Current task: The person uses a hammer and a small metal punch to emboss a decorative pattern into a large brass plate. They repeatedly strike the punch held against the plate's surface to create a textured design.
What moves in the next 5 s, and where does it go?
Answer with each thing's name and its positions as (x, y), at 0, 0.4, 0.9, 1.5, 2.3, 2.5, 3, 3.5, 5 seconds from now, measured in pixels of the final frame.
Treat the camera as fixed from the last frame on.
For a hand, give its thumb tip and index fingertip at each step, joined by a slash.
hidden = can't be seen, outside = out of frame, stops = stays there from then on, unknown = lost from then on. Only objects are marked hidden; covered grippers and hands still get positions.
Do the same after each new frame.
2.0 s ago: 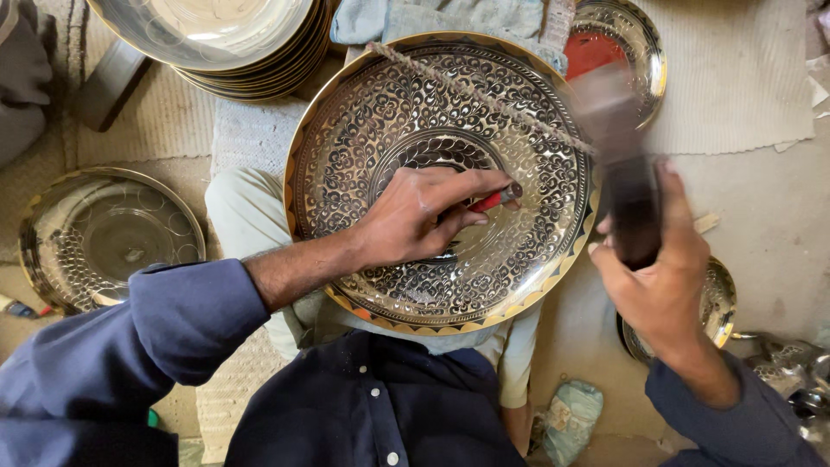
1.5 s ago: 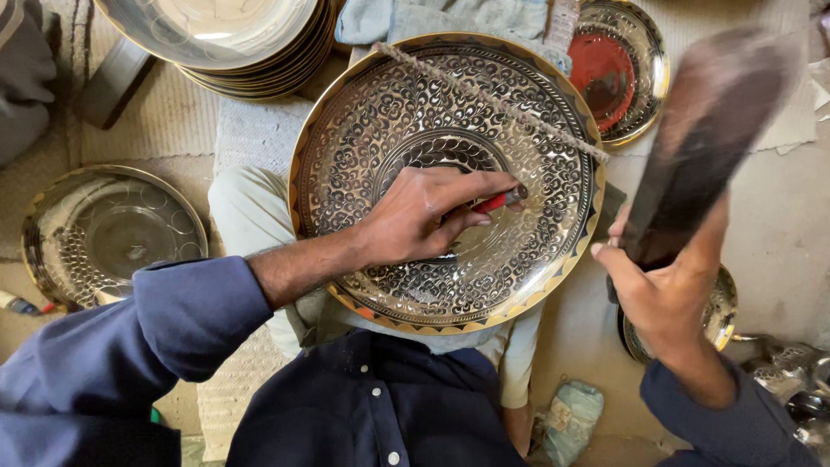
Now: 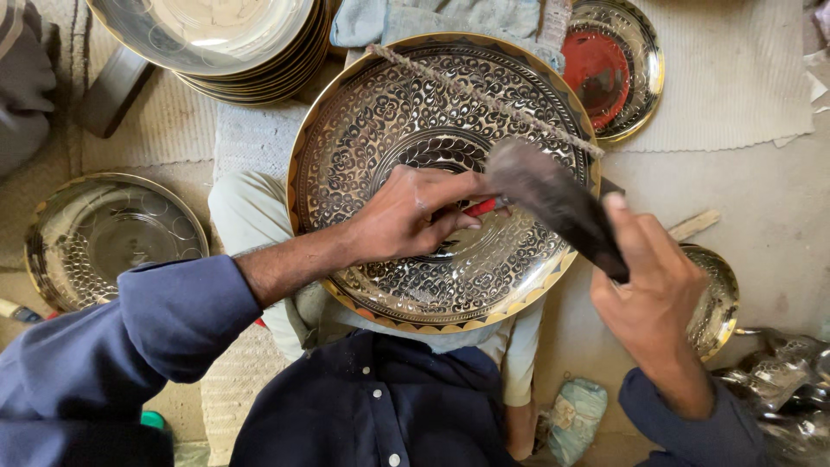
dark wooden mallet: (558, 205) (554, 208) (606, 197) (551, 211) (649, 187) (592, 200) (550, 209) (619, 271) (574, 227)
left hand: (465, 219)/(499, 182) (471, 222)/(505, 183) (473, 227)/(506, 186) (474, 228)/(509, 187) (472, 228)/(509, 194) (468, 227)/(509, 195) (471, 224)/(507, 186) (474, 229)/(502, 193) (450, 210)/(505, 197)
right hand: (597, 255)/(637, 196) (599, 256)/(637, 197) (589, 257)/(640, 193) (590, 252)/(633, 199) (590, 256)/(672, 191) (589, 265)/(635, 198) (596, 259)/(620, 214) (526, 295)/(590, 276) (578, 278)/(628, 225)

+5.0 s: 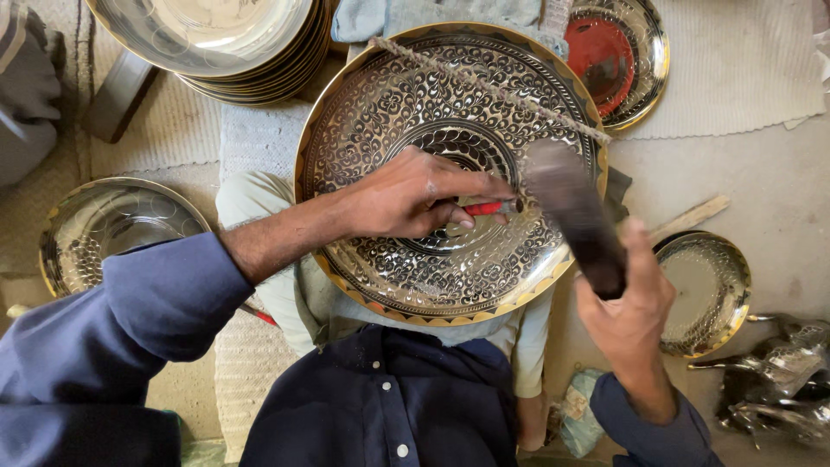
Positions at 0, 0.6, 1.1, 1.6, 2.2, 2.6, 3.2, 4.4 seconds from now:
dark wooden mallet: (577, 218) (552, 217) (555, 217) (570, 218) (677, 261) (627, 243) (724, 298) (665, 189)
red-wrapped metal punch: (492, 208) (486, 208) (487, 209) (490, 205) (478, 140) (483, 155) (496, 193) (498, 194)
left hand: (451, 204)/(505, 189) (462, 214)/(516, 185) (460, 211)/(512, 188) (465, 211)/(514, 185) (472, 167)/(497, 117) (474, 183)/(501, 131) (483, 215)/(515, 181) (467, 205)/(518, 175)
right hand: (583, 270)/(632, 215) (583, 264)/(627, 216) (584, 266)/(635, 214) (590, 270)/(643, 222) (580, 283)/(665, 265) (549, 290)/(612, 262) (635, 298)/(758, 296) (611, 252)/(689, 191)

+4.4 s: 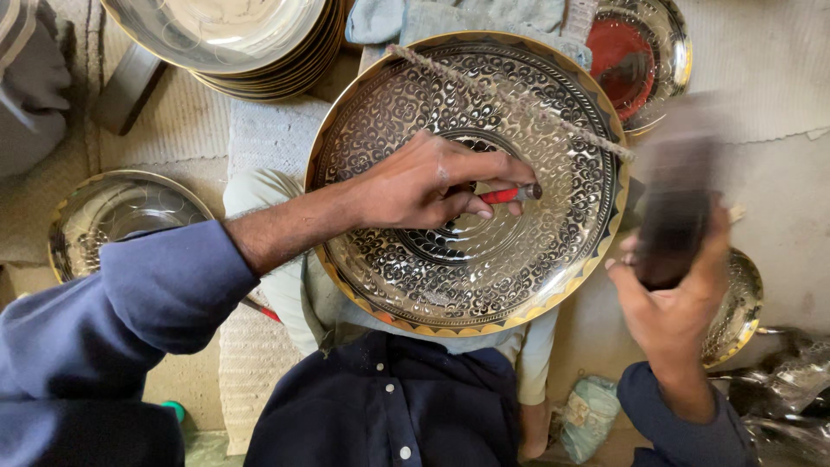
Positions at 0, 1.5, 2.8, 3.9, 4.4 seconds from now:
dark wooden mallet: (681, 195) (614, 223) (589, 206) (689, 293) (562, 325)
red-wrapped metal punch: (508, 195) (507, 205) (501, 186) (330, 109) (256, 124)
left hand: (476, 206)/(530, 176) (473, 207)/(530, 185) (470, 193)/(529, 166) (354, 138)/(340, 93) (287, 122)/(287, 118)
right hand: (622, 257)/(706, 197) (628, 271)/(670, 220) (641, 256)/(641, 203) (625, 268)/(663, 252) (573, 337)/(578, 297)

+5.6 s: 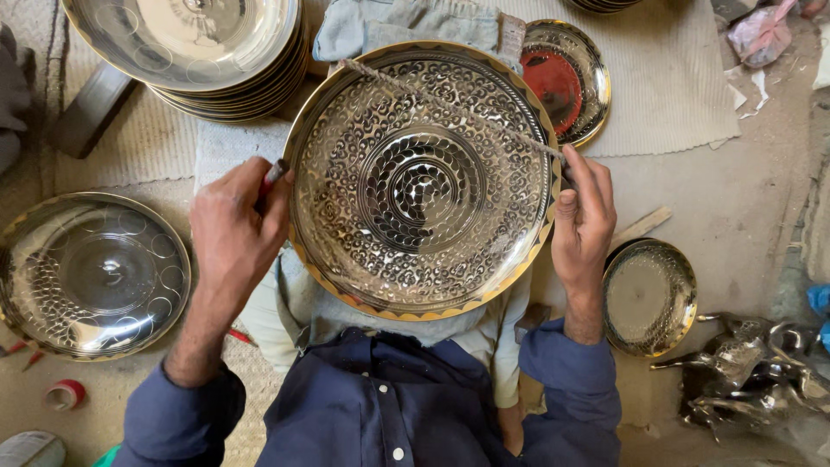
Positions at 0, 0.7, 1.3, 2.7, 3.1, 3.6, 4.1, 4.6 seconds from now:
dark wooden mallet: hidden (529, 323) (526, 327) (618, 144) (633, 110) (515, 152) (556, 117) (513, 157)
red-wrapped metal punch: (271, 179) (279, 267) (430, 175) (458, 188) stops
large engraved brass plate: (421, 182) (422, 185) (405, 174) stops
left hand: (290, 176)/(263, 194) (299, 256)/(274, 276) (437, 189)/(437, 153) (465, 208)/(458, 165) (462, 211)/(460, 167) (463, 211)/(462, 171) (461, 210)/(462, 165) (461, 209)/(466, 165)
right hand: (565, 188)/(569, 148) (572, 193)/(576, 152) (538, 340)/(533, 299) (572, 234)/(629, 155) (616, 199)/(670, 123) (582, 200)/(559, 127) (580, 190)/(581, 114) (575, 203)/(545, 133)

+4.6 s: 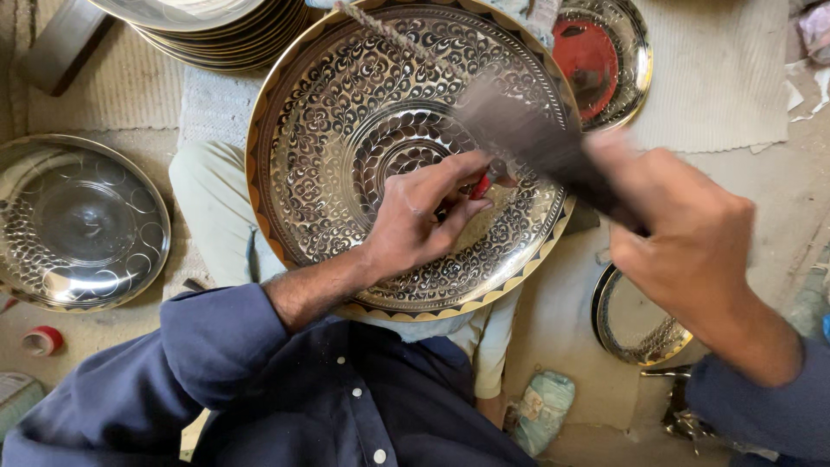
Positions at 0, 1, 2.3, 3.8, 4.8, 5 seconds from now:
dark wooden mallet: (551, 153) (621, 125) (638, 140) (602, 172) (589, 182) (582, 184)
red-wrapped metal punch: (482, 184) (492, 187) (496, 191) (495, 201) (491, 197) (488, 197)
left hand: (477, 202)/(492, 154) (482, 206)/(498, 161) (481, 212)/(501, 165) (487, 220)/(511, 178) (483, 221)/(504, 175) (479, 220)/(495, 170)
right hand: (611, 213)/(597, 131) (612, 214)/(656, 117) (620, 231)/(672, 144) (608, 239)/(643, 165) (605, 243)/(637, 184) (623, 231)/(647, 182)

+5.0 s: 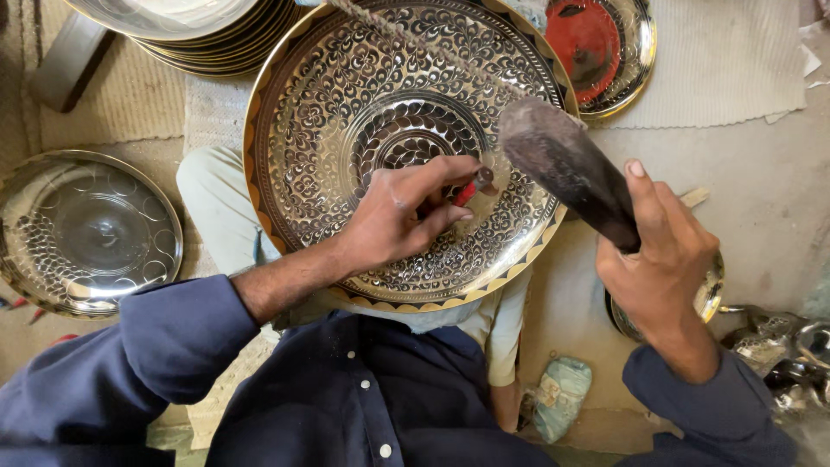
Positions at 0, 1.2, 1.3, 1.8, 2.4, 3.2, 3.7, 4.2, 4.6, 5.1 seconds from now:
dark wooden mallet: (571, 169) (597, 147) (533, 180) (545, 174) (654, 141) (623, 172) (593, 184) (535, 207) (579, 205) (545, 216)
red-wrapped metal punch: (472, 188) (473, 191) (468, 197) (471, 195) (475, 196) (475, 203) (474, 204) (469, 210) stops
left hand: (465, 212)/(477, 160) (463, 209)/(480, 165) (460, 211)/(479, 167) (458, 210)/(481, 175) (458, 212)/(481, 172) (459, 220)/(486, 177) (453, 218)/(487, 182) (454, 222)/(494, 179) (454, 223)/(491, 189) (452, 226)/(493, 195)
right hand: (618, 215)/(636, 162) (590, 226)/(637, 136) (596, 229)/(605, 151) (596, 228)/(623, 153) (594, 234)/(622, 154) (584, 242)/(633, 174) (580, 254)/(595, 183) (586, 245)/(611, 191) (585, 258)/(596, 196) (584, 259)/(623, 204)

